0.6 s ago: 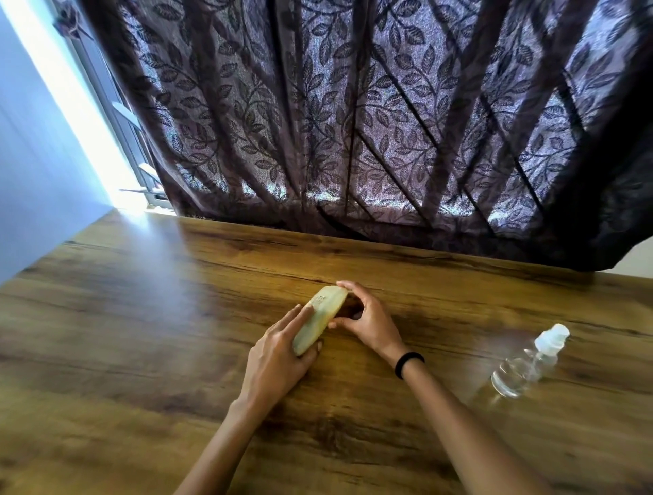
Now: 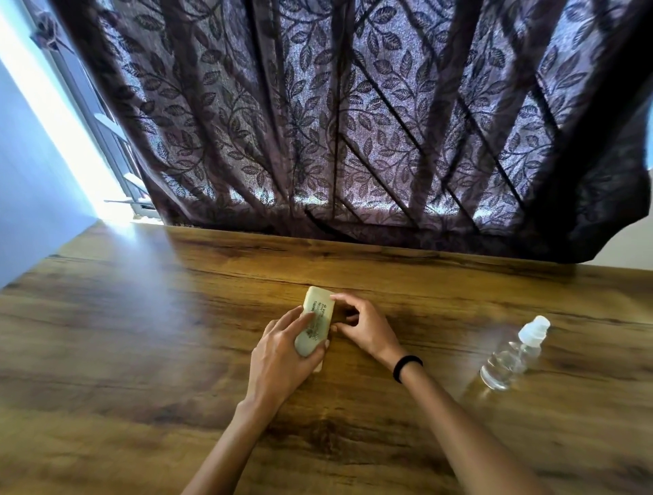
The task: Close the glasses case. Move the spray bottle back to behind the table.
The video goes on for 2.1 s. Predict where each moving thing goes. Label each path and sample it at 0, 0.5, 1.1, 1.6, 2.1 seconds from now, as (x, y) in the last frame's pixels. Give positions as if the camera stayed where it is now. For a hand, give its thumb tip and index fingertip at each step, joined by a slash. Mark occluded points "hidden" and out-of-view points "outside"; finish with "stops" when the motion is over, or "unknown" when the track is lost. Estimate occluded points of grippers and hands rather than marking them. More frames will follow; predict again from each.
clear spray bottle with white nozzle: (513, 355) (513, 355) (521, 359) (408, 270) (340, 248)
left hand: (327, 343)/(314, 309) (391, 314)/(378, 282) (522, 384)/(507, 348) (401, 289)/(396, 269) (342, 265)/(339, 248)
right hand: (332, 324)/(329, 292) (419, 291)/(420, 268) (498, 332)/(505, 312) (395, 284)/(409, 255) (334, 252)/(340, 237)

